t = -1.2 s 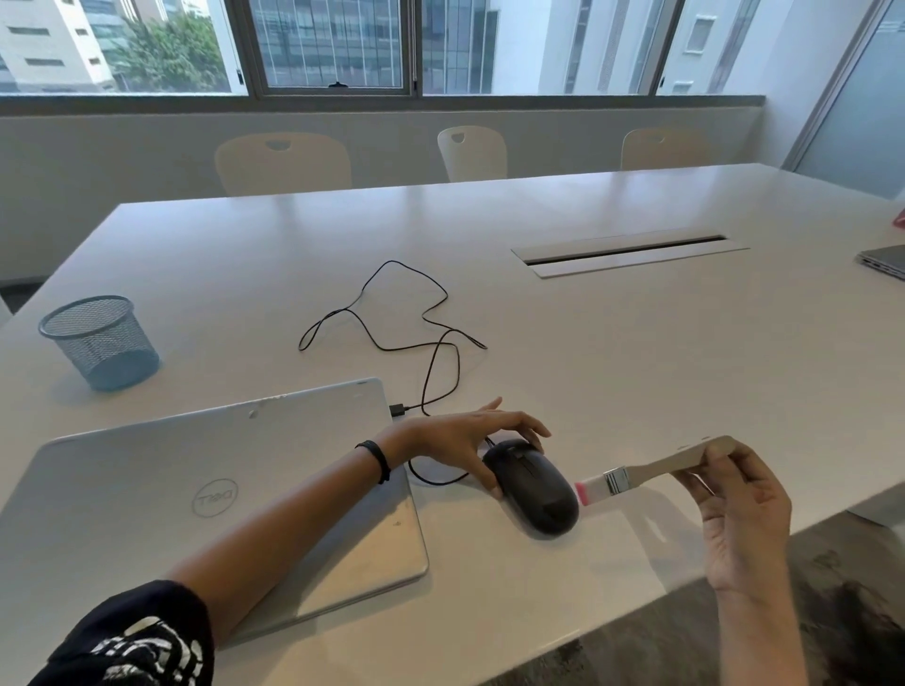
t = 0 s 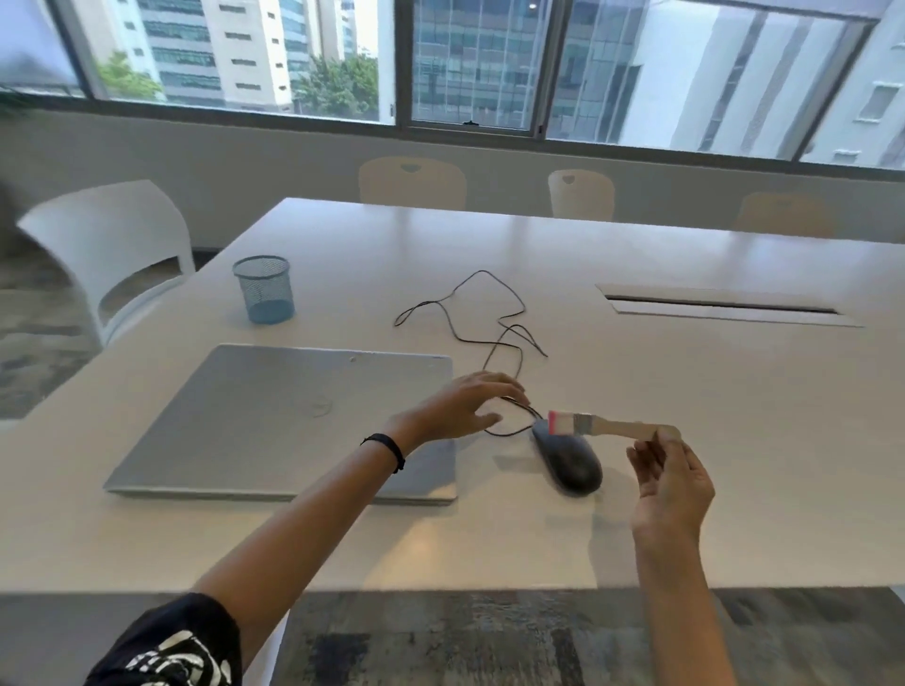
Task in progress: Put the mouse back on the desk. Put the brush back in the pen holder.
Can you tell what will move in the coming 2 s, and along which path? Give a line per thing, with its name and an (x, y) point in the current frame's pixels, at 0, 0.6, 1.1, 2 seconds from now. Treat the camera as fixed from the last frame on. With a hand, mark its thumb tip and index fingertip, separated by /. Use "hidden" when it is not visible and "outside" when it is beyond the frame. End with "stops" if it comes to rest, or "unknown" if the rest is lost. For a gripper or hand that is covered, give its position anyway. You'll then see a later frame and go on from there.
wooden brush with pink bristles: (612, 427) (423, 287) (329, 238) (278, 275)
left hand: (500, 414)/(525, 399) (343, 324)/(359, 306) (264, 278)/(270, 255) (251, 269)/(247, 258)
right hand: (661, 429)/(657, 430) (461, 301)/(457, 297) (363, 242)/(362, 242) (289, 247)/(288, 252)

